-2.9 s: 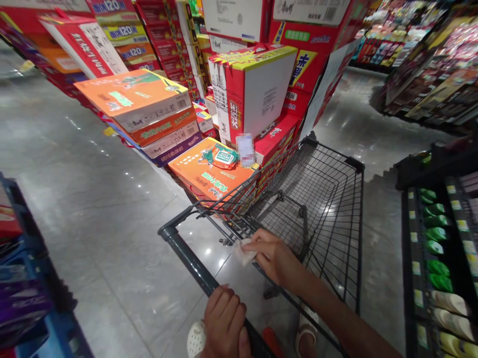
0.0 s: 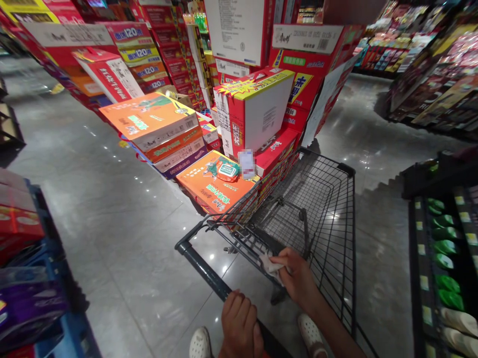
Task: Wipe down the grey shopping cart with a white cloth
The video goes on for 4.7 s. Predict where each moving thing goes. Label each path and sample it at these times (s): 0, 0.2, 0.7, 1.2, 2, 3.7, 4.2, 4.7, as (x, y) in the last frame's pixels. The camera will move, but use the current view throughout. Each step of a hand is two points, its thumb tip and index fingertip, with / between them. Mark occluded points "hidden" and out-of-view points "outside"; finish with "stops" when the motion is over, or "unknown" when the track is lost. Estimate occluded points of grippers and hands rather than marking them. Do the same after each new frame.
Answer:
white cloth: (271, 266) (272, 266) (304, 312) (289, 290) (271, 266) (219, 259) (234, 256) (218, 255)
grey wire shopping cart: (293, 229) (294, 229) (295, 234) (296, 240) (299, 245) hidden (290, 251) (291, 247)
left hand: (254, 322)/(261, 317) (254, 322)/(261, 317) (255, 322)/(262, 320) (255, 322)/(261, 321) (264, 334)/(268, 335) unknown
right hand: (278, 264)/(266, 262) (283, 268)/(268, 263) (322, 317)/(305, 318) (298, 304)/(289, 294) (279, 267)/(272, 262) (223, 250)/(218, 251) (237, 255)/(231, 251) (226, 260)/(218, 257)

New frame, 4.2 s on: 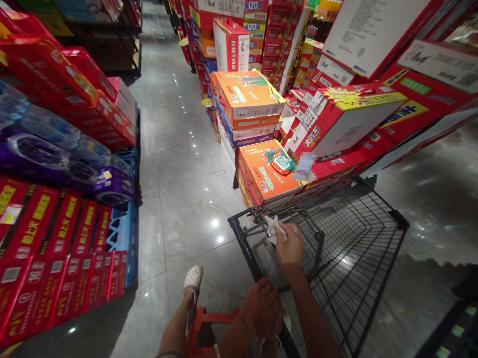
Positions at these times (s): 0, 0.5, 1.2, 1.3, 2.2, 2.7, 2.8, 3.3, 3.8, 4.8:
white cloth: (273, 228) (259, 221) (255, 211) (255, 212) (264, 210) (259, 223) (260, 225) (259, 223) (269, 214) (265, 242)
left hand: (278, 312)/(283, 312) (278, 313)/(282, 309) (256, 269)/(265, 262) (244, 237)/(249, 229) (238, 226)/(240, 224) (234, 240)/(237, 235) (234, 244)/(237, 238) (233, 245)/(236, 238) (236, 239)/(235, 237) (257, 230)/(246, 240)
right hand: (277, 229)/(272, 223) (264, 227)/(257, 222) (257, 212)/(252, 206) (259, 214)/(254, 208) (267, 213)/(261, 206) (263, 223)/(256, 219) (264, 225)/(257, 220) (263, 225)/(255, 222) (274, 215)/(267, 213) (271, 245)/(265, 249)

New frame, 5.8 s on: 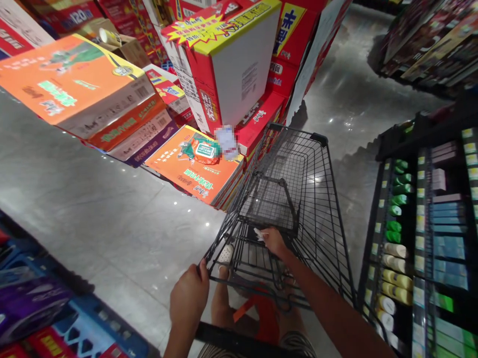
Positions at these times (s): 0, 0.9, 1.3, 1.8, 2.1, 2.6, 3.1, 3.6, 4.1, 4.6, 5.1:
white cloth: (259, 235) (264, 253) (263, 238) (268, 269) (269, 253) (264, 239) (277, 255) (281, 263) (275, 243) (288, 254) (285, 259)
grey wire shopping cart: (276, 224) (280, 215) (279, 215) (280, 214) stops
left hand: (204, 262)/(202, 278) (203, 258)/(201, 275) (203, 260)/(200, 277) (202, 258)/(199, 275) (201, 259)/(197, 275) (203, 259)/(198, 275) (203, 256)/(198, 274) (204, 257)/(198, 274) (202, 257)/(196, 271) (272, 241)/(271, 243) (274, 252)/(270, 249)
right hand: (264, 237)/(257, 239) (270, 252)/(262, 252) (271, 240)/(263, 241) (276, 267)/(267, 268) (274, 251)/(265, 253) (271, 241)/(265, 243) (284, 255)/(276, 257) (286, 260)/(278, 260) (281, 243)/(275, 245) (295, 254)/(289, 255) (293, 260)/(286, 261)

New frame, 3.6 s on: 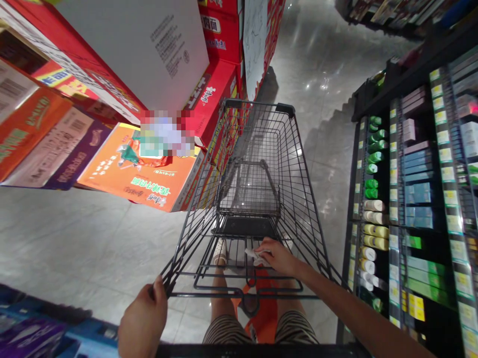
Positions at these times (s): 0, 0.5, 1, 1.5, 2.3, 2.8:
white cloth: (256, 258) (253, 234) (266, 243) (261, 252) (262, 248) (263, 255)
left hand: (162, 280)/(161, 298) (160, 281)/(159, 295) (244, 238)/(245, 239) (249, 248)/(246, 244) (247, 254)/(248, 260) (255, 256)/(247, 269)
right hand: (261, 254)/(252, 256) (259, 233)/(254, 237) (273, 241)/(267, 244) (269, 251)/(261, 253) (266, 248)/(260, 246) (270, 252)/(262, 253)

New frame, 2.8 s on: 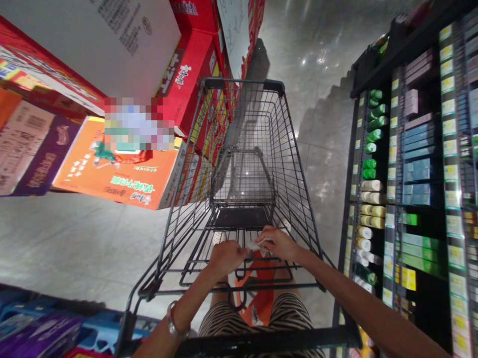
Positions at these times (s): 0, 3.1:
white cloth: (256, 247) (267, 260)
grey wire shopping cart: (243, 196) (247, 217)
left hand: (247, 248)/(240, 261) (243, 260)/(233, 267)
right hand: (263, 243)/(255, 244) (274, 261)/(267, 270)

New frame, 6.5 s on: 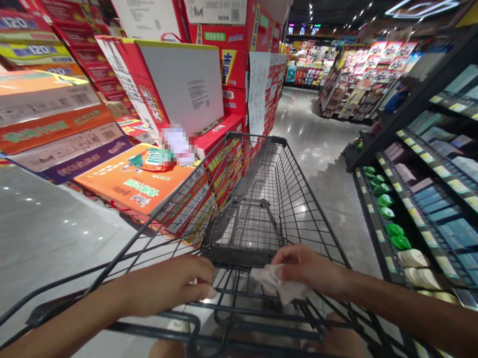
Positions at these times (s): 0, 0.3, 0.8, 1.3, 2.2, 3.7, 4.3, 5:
white cloth: (278, 282) (257, 275) (254, 265) (247, 269) (228, 267) (211, 263) (211, 267) (211, 259)
right hand: (275, 279)/(272, 277) (265, 273)/(259, 275) (264, 270)/(259, 265) (259, 267)/(248, 265) (237, 267)/(227, 267) (218, 262)/(205, 261) (214, 264)/(204, 266) (213, 262)/(203, 263)

